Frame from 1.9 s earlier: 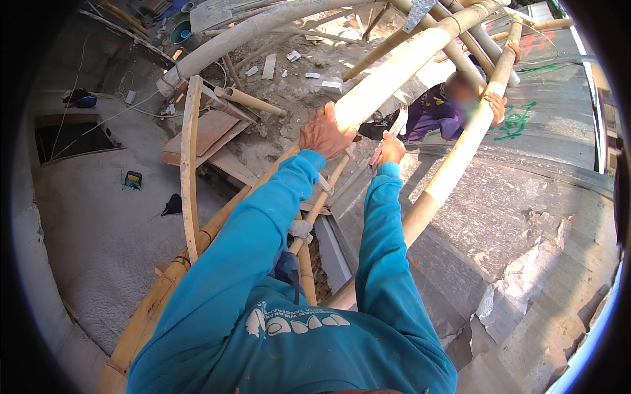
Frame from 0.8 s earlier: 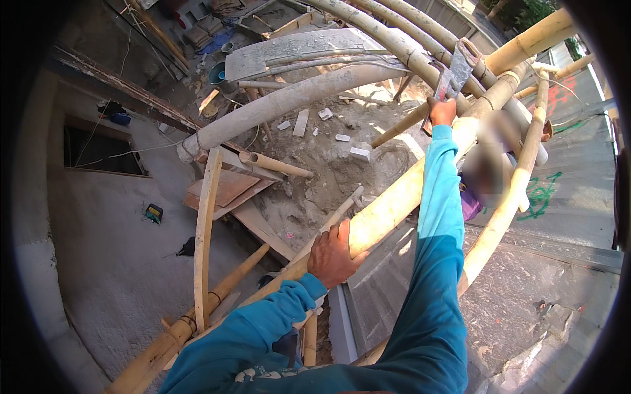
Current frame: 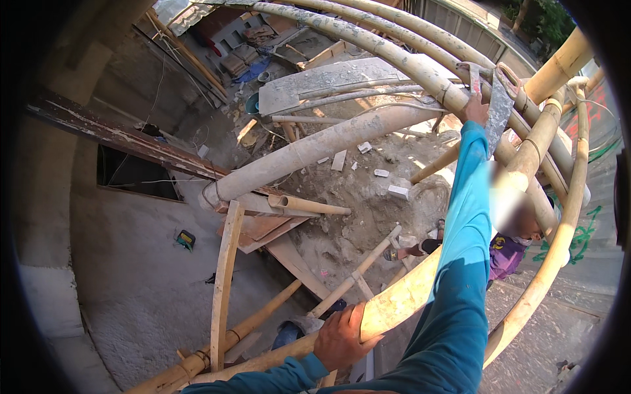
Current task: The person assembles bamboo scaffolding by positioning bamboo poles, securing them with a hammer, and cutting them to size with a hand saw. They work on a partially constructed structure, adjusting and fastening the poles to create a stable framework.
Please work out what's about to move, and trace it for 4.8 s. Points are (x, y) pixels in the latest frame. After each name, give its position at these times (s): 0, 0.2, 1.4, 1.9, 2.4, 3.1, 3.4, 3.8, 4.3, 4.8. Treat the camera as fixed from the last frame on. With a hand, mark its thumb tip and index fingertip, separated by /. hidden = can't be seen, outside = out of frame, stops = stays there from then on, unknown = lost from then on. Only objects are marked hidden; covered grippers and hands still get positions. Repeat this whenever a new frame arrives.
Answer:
metal claw hammer: (475, 87) (476, 88) (481, 101) stops
hand saw with orange handle: (500, 102) (500, 102) (577, 286) outside outside outside hidden outside outside outside
left hand: (379, 337)/(364, 303) (379, 338)/(364, 303) (382, 317)/(364, 285) (391, 288)/(372, 251) outside outside outside outside outside outside
right hand: (465, 99)/(474, 92) (475, 104)/(485, 101) (500, 375)/(498, 372) outside outside outside outside outside outside outside

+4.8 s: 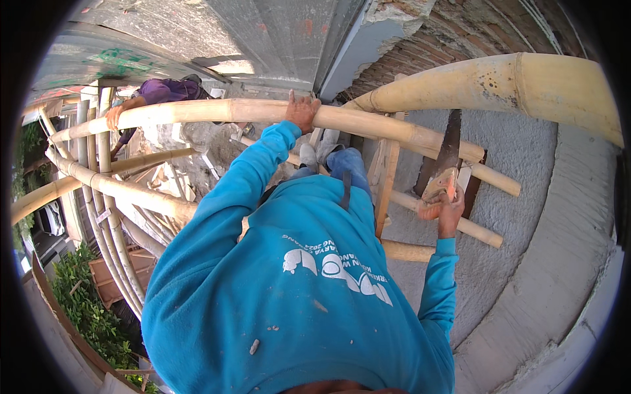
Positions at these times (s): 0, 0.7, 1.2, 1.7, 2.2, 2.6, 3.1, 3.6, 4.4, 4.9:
hand saw with orange handle: (448, 163) (435, 161) (433, 158) (434, 154) (432, 165) (429, 187) (428, 157) (429, 145) (432, 176) (430, 166)
left hand: (310, 124)/(316, 105) (357, 119)/(359, 112) (364, 114)/(365, 109) (352, 130)/(354, 106) (367, 138)/(372, 117) (362, 135)/(366, 115) stops
right hand: (442, 194)/(449, 181) (445, 190)/(457, 172) (449, 177)/(463, 159) (438, 188)/(445, 175) (435, 195)/(444, 181) (427, 235)/(436, 218) (426, 188)/(433, 174) (425, 174)/(431, 162) (436, 204)/(440, 192) (433, 199)/(434, 186)

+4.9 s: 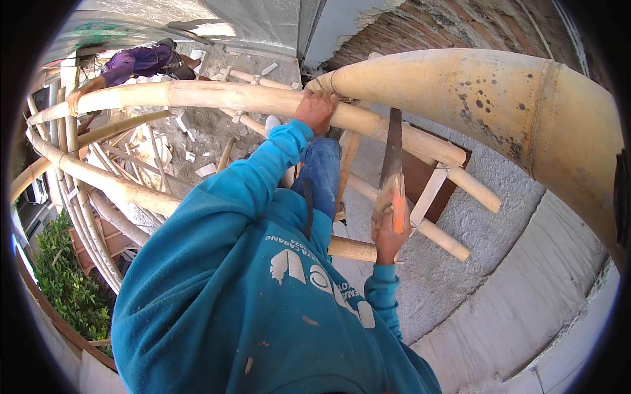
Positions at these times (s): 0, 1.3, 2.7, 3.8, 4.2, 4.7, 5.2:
hand saw with orange handle: (393, 167) (385, 186) (393, 157) (391, 179) (403, 124) stops
right hand: (389, 207)/(394, 191) (379, 237)/(388, 220) (388, 196)/(393, 177) (382, 228)/(392, 209) (395, 161)/(399, 147) (396, 154)/(401, 143) (400, 145)/(405, 134)

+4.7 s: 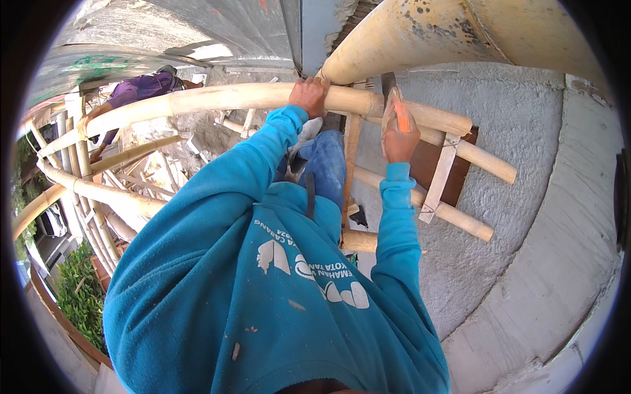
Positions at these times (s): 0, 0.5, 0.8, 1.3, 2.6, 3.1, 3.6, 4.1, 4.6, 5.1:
hand saw with orange handle: (393, 97) (394, 97) (388, 172) (388, 169) (385, 124) (385, 121) (383, 120) (383, 127) (382, 128) (383, 134)
right hand: (392, 131)/(396, 120) (395, 121)/(398, 110) (396, 213)/(400, 192) (395, 204)/(399, 185) (388, 163)/(391, 147) (387, 163)/(389, 146) (389, 161)/(392, 144) (386, 170)/(391, 154) stops

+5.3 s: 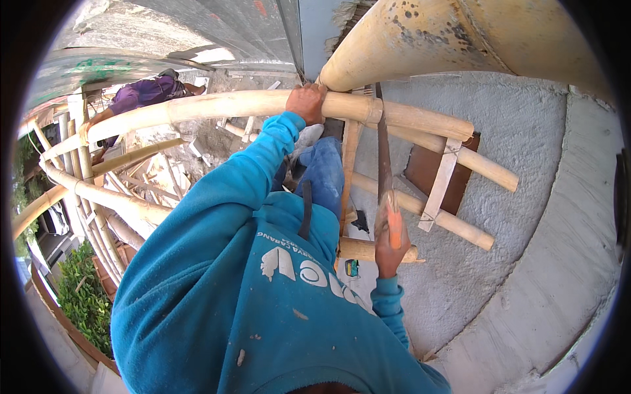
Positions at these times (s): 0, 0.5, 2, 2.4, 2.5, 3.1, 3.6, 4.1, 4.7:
hand saw with orange handle: (385, 177) (391, 115) (391, 126) stops
left hand: (319, 114)/(320, 93) (324, 116)/(326, 92) (322, 114)/(323, 91) (323, 115)/(325, 89) (324, 115)/(326, 89) (330, 115)/(331, 92) (335, 116)/(338, 91) (327, 114)/(328, 93) (318, 111)/(321, 86)
right hand: (386, 207)/(392, 188) (389, 142)/(395, 125) outside outside outside outside outside outside (441, 321)/(468, 313)

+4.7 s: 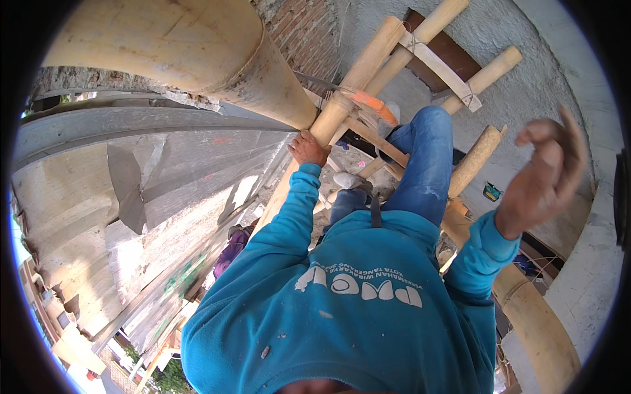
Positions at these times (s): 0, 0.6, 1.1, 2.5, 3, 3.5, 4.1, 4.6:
hand saw with orange handle: (347, 95) (357, 100) (379, 102) (374, 99) (364, 96) (366, 100) (390, 111) (377, 107)
left hand: (326, 145)/(305, 133) (385, 70)/(360, 56) (385, 73)/(365, 57) (379, 69)/(364, 59) (381, 68)/(363, 59) (383, 69)/(369, 57) (382, 71)/(366, 64) (387, 68)/(372, 63)
right hand: (523, 161)/(535, 126) (358, 121)/(357, 98) (411, 157)/(402, 122) (393, 135)/(384, 109) (374, 128)/(367, 104) (380, 137)/(374, 111) (409, 155)/(401, 125) (393, 138)/(383, 116)

